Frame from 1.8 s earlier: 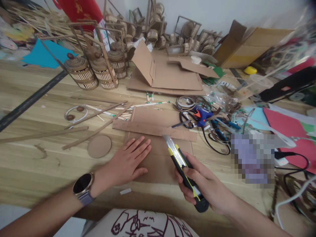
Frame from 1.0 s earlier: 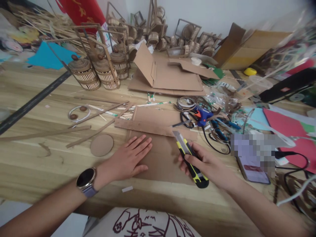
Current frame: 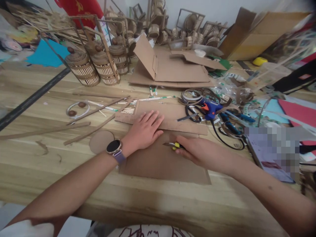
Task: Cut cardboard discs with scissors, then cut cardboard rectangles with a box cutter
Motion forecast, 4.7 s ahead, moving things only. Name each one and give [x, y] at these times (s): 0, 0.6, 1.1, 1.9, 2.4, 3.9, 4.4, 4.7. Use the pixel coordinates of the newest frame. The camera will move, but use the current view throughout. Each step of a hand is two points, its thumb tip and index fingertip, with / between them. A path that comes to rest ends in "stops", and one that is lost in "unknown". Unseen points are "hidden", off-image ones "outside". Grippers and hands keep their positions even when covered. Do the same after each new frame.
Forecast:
yellow and black box cutter: [178, 146] [182, 130] [178, 145] [171, 147] stops
wide cardboard strip: [163, 124] [159, 117] [152, 106] stops
left hand: [162, 131]/[163, 117] [156, 126]/[155, 125] [160, 128]/[160, 117] [163, 132]/[162, 118] stops
right hand: [177, 150]/[178, 151] [173, 132]/[172, 124] [175, 146]/[177, 148] [172, 150]/[177, 151] [174, 149]/[176, 150] [182, 147]/[177, 151] [186, 147]/[179, 152] [187, 146]/[178, 152]

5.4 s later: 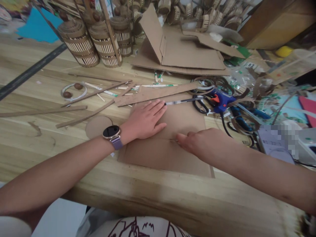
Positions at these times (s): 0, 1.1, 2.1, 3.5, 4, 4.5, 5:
yellow and black box cutter: [175, 140] [182, 142] [190, 144] [205, 146] [208, 147] [212, 147] [213, 148]
right hand: [195, 141]/[185, 144] [204, 142]/[189, 143] [208, 144]/[198, 146] [223, 145]/[213, 147] unknown

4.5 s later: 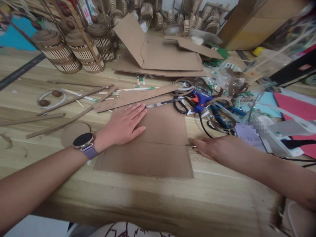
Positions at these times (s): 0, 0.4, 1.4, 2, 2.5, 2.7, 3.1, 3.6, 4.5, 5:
yellow and black box cutter: [193, 147] [195, 147] [199, 146] [203, 146] [152, 140] [151, 142] [150, 142] [149, 142] [175, 144] [193, 145]

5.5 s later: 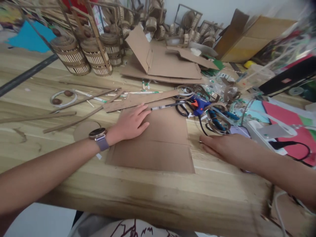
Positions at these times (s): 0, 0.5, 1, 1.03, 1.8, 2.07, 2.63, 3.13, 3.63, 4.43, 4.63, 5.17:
yellow and black box cutter: [201, 142] [145, 138] [143, 139] [143, 139] [143, 139] [146, 139] [153, 140] [164, 142] [185, 143] [146, 147] stops
rectangular cardboard sheet: [152, 135] [152, 134] [152, 134] [152, 134] [152, 134] [152, 134] [152, 134] [152, 134] [155, 136] [160, 134] stops
left hand: [147, 122]/[149, 112] [144, 119]/[151, 115] [145, 120]/[150, 114] [145, 120]/[150, 114] [147, 122]/[151, 113] [147, 122]/[152, 113] [147, 122]/[151, 114] [147, 122]/[151, 113] [148, 124]/[153, 115] [156, 127]/[155, 118] stops
right hand: [200, 146]/[204, 149] [149, 138]/[151, 141] [149, 138]/[151, 141] [149, 138]/[151, 141] [155, 138]/[152, 141] [158, 138]/[155, 142] [163, 139]/[161, 143] [173, 141]/[170, 144] [184, 144]/[183, 144] [151, 147]/[153, 148] stops

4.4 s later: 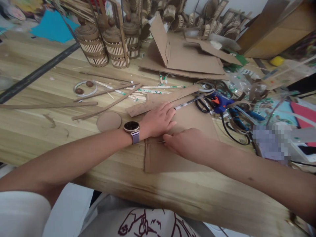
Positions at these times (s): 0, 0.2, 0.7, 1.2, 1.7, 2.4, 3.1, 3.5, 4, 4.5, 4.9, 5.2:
yellow and black box cutter: [163, 142] [164, 142] [164, 143] [227, 144] [228, 142] [181, 143] [155, 141] [155, 142] [151, 143] [208, 143] [210, 142] [215, 142]
right hand: [170, 142]/[171, 143] [171, 141]/[171, 144] [171, 141]/[172, 143] [177, 138]/[169, 138] [179, 140]/[172, 142] [198, 141]/[188, 143] [167, 139]/[167, 143] [168, 139]/[167, 144] [167, 140]/[162, 144] [167, 140]/[162, 145] [168, 141]/[164, 143] [172, 141]/[167, 144]

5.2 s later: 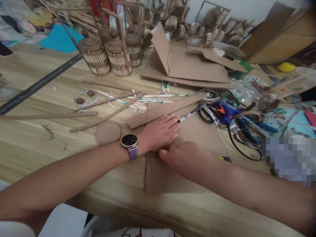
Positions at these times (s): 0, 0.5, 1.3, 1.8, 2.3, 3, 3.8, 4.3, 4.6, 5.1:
yellow and black box cutter: [223, 159] [239, 160] hidden hidden hidden [248, 171] outside [265, 190] [247, 171] [249, 177]
rectangular cardboard sheet: [185, 140] [185, 140] [188, 154] [183, 143] [184, 132] [171, 142] stops
left hand: [177, 134]/[180, 124] [178, 134]/[180, 124] [156, 151]/[159, 136] [154, 159]/[149, 127] [144, 146]/[143, 127] [142, 166]/[140, 155] [163, 174]/[160, 157] [161, 179]/[171, 151] [155, 176]/[166, 146] [156, 170]/[166, 146]
right hand: [175, 155]/[170, 157] [188, 155]/[182, 158] unknown

